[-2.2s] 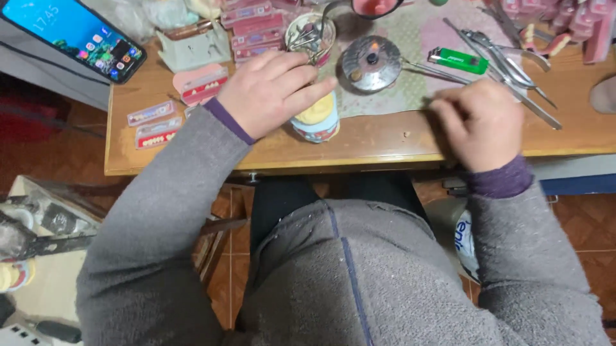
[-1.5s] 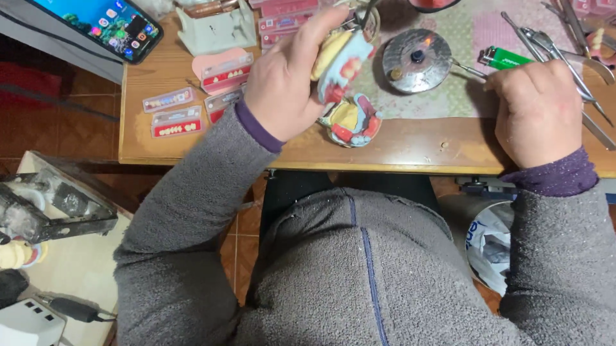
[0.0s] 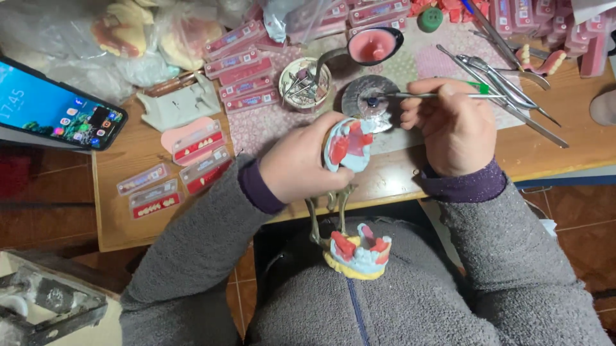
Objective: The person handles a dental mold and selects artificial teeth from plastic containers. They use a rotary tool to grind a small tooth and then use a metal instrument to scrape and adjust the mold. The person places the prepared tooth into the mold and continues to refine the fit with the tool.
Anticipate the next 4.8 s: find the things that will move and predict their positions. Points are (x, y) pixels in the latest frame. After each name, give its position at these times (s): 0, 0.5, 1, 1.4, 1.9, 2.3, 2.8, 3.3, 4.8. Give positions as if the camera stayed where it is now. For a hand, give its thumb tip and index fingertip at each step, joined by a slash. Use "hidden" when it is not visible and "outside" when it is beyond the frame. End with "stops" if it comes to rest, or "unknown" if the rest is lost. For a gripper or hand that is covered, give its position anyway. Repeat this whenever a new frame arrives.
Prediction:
dental mold on a hinged metal articulator: (348, 192) (345, 201) (344, 199) (343, 198) (341, 195) (337, 199) (338, 201) (338, 194) (335, 196)
slim metal wax spatula: (445, 95) (451, 49) (448, 49) (452, 59) (443, 88) (406, 155) (399, 166) (471, 122) (415, 144)
right hand: (446, 89)/(419, 85) (460, 45)/(442, 46) (460, 42)/(443, 51) (480, 47)/(453, 57) (466, 77)/(441, 87) (428, 152)/(407, 157) (416, 174)/(400, 175) (489, 123)/(458, 130) (436, 134)/(413, 144)

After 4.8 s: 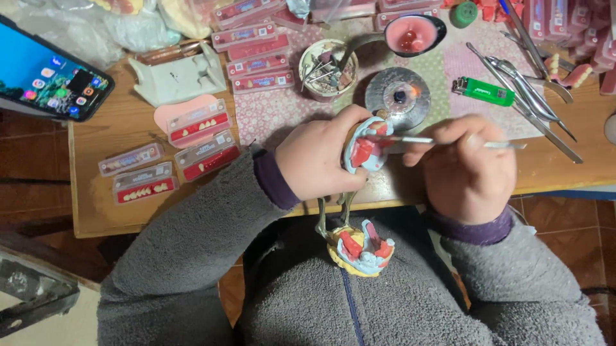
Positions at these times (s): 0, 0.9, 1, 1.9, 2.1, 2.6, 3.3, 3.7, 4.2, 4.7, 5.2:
dental mold on a hinged metal articulator: (356, 192) (361, 193) (362, 192) (350, 176) (335, 163) (337, 181) (334, 195) (327, 206) (334, 208) stops
slim metal wax spatula: (450, 142) (519, 63) (524, 56) (504, 97) (487, 101) (461, 116) stops
small artificial tooth: (441, 171) (441, 171) (441, 171) (441, 171) (441, 171) (427, 152) (401, 167) (378, 179) stops
left hand: (365, 174)/(370, 118) (369, 174)/(377, 122) (370, 172)/(378, 119) (357, 157)/(359, 100) (341, 140)/(346, 84) (347, 162)/(357, 107) (360, 193)/(385, 139) (352, 200)/(374, 157) (351, 198)/(378, 162) (354, 198)/(385, 159) (354, 199)/(376, 163)
right hand: (478, 135)/(449, 143) (553, 65)/(518, 70) (550, 50)/(513, 51) (490, 136)/(486, 98) (481, 105)/(480, 98) (440, 164)/(432, 153) (413, 147)/(412, 135) (383, 180)/(387, 170) (376, 192)/(377, 177) (379, 192)/(384, 180) (379, 193)/(383, 179)

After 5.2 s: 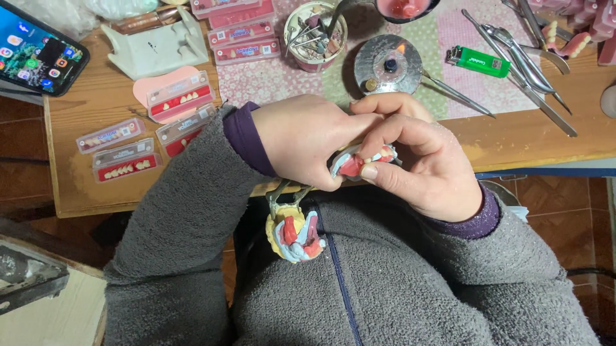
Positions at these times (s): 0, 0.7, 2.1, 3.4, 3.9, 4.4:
dental mold on a hinged metal articulator: (322, 189) (336, 139) (373, 144) (367, 144) (367, 145) (380, 143)
left hand: (342, 181)/(365, 143) (342, 123)/(350, 43) (326, 134)/(371, 86) (341, 155)/(354, 96) (339, 153)/(354, 96) (352, 202)/(372, 98)
right hand: (365, 173)/(370, 159) (341, 196)/(402, 155) (358, 202)/(392, 85) (344, 195)/(387, 85) (345, 196)/(385, 87) (368, 206)/(400, 88)

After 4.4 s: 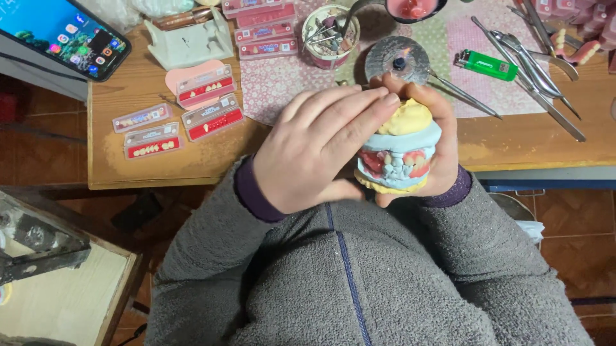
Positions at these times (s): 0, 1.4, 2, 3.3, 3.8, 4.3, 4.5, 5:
dental mold on a hinged metal articulator: (395, 146) (315, 116) (317, 112) (324, 116) (321, 111) (324, 112) (323, 111) (325, 120)
slim metal wax spatula: (466, 95) (466, 95) (476, 108) (505, 32) (482, 67) (486, 66) (483, 65) (428, 119)
left hand: (364, 201)/(390, 102) (350, 152)/(248, 129) (348, 151)/(279, 83) (351, 160)/(294, 88) (351, 157)/(288, 89) (351, 158)/(290, 86) (351, 158)/(289, 84) (351, 164)/(292, 88)
right hand: (379, 208)/(416, 97) (311, 178)/(365, 86) (478, 123)/(484, 127) (527, 28)/(503, 31) (513, 63)/(491, 62) (514, 62)/(491, 65) (515, 60)/(491, 64) (474, 111)/(447, 128)

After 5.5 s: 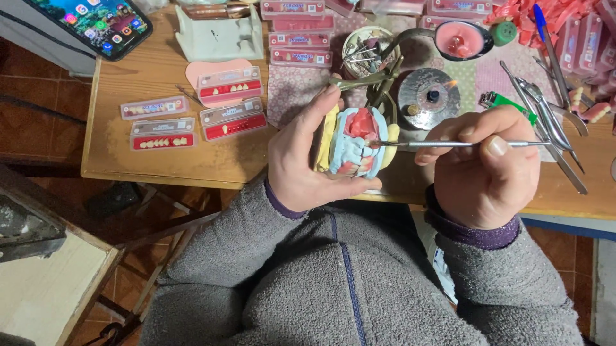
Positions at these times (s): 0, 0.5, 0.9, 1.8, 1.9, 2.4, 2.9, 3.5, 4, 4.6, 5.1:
dental mold on a hinged metal articulator: (357, 130) (358, 131) (358, 132) (353, 131) (353, 130) (355, 128) (353, 127) (361, 125) (363, 128) (402, 159) (380, 176)
slim metal wax spatula: (460, 144) (468, 145) (468, 144) (467, 167) (464, 170) (456, 177) (540, 68) (503, 152) (455, 133) (507, 114) (455, 123)
left hand: (375, 183)/(330, 92) (375, 181)/(333, 92) (375, 182)/(332, 91) (375, 183)/(329, 90) (374, 184)/(328, 89) (375, 180)/(328, 87) (373, 184)/(329, 89) (381, 181)/(331, 89) (391, 192)/(318, 120) (329, 190)/(306, 155) (342, 145)/(412, 75)
right hand: (498, 143)/(470, 152) (502, 146)/(479, 155) (498, 144)/(476, 152) (495, 173)/(481, 165) (489, 177)/(477, 170) (468, 186)/(465, 173) (570, 91)/(535, 90) (511, 144)/(483, 138) (347, 218)/(424, 163) (396, 212)/(483, 164) (376, 214)/(446, 174)

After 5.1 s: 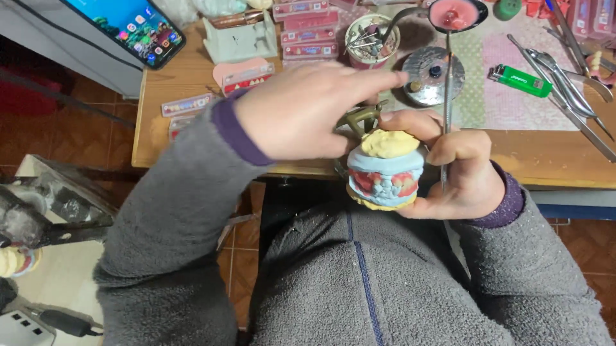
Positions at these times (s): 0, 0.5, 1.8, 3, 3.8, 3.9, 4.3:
dental mold on a hinged metal articulator: (383, 163) (370, 160) (358, 112) (320, 114) (317, 118) stops
slim metal wax spatula: (447, 111) (465, 115) (430, 116) (474, 110) (382, 192) (381, 195) (372, 191)
left hand: (348, 138)/(402, 71) (366, 134)/(416, 90) (339, 93)/(354, 59) (322, 140)/(263, 84) (342, 161)/(336, 136) (342, 159)/(335, 137) (339, 157)/(338, 136)
right hand: (383, 201)/(439, 155) (370, 200)/(436, 158) (381, 150)/(422, 127) (483, 112)/(467, 102) (366, 187)/(384, 190) (363, 190)/(382, 191) (356, 185)/(373, 190)

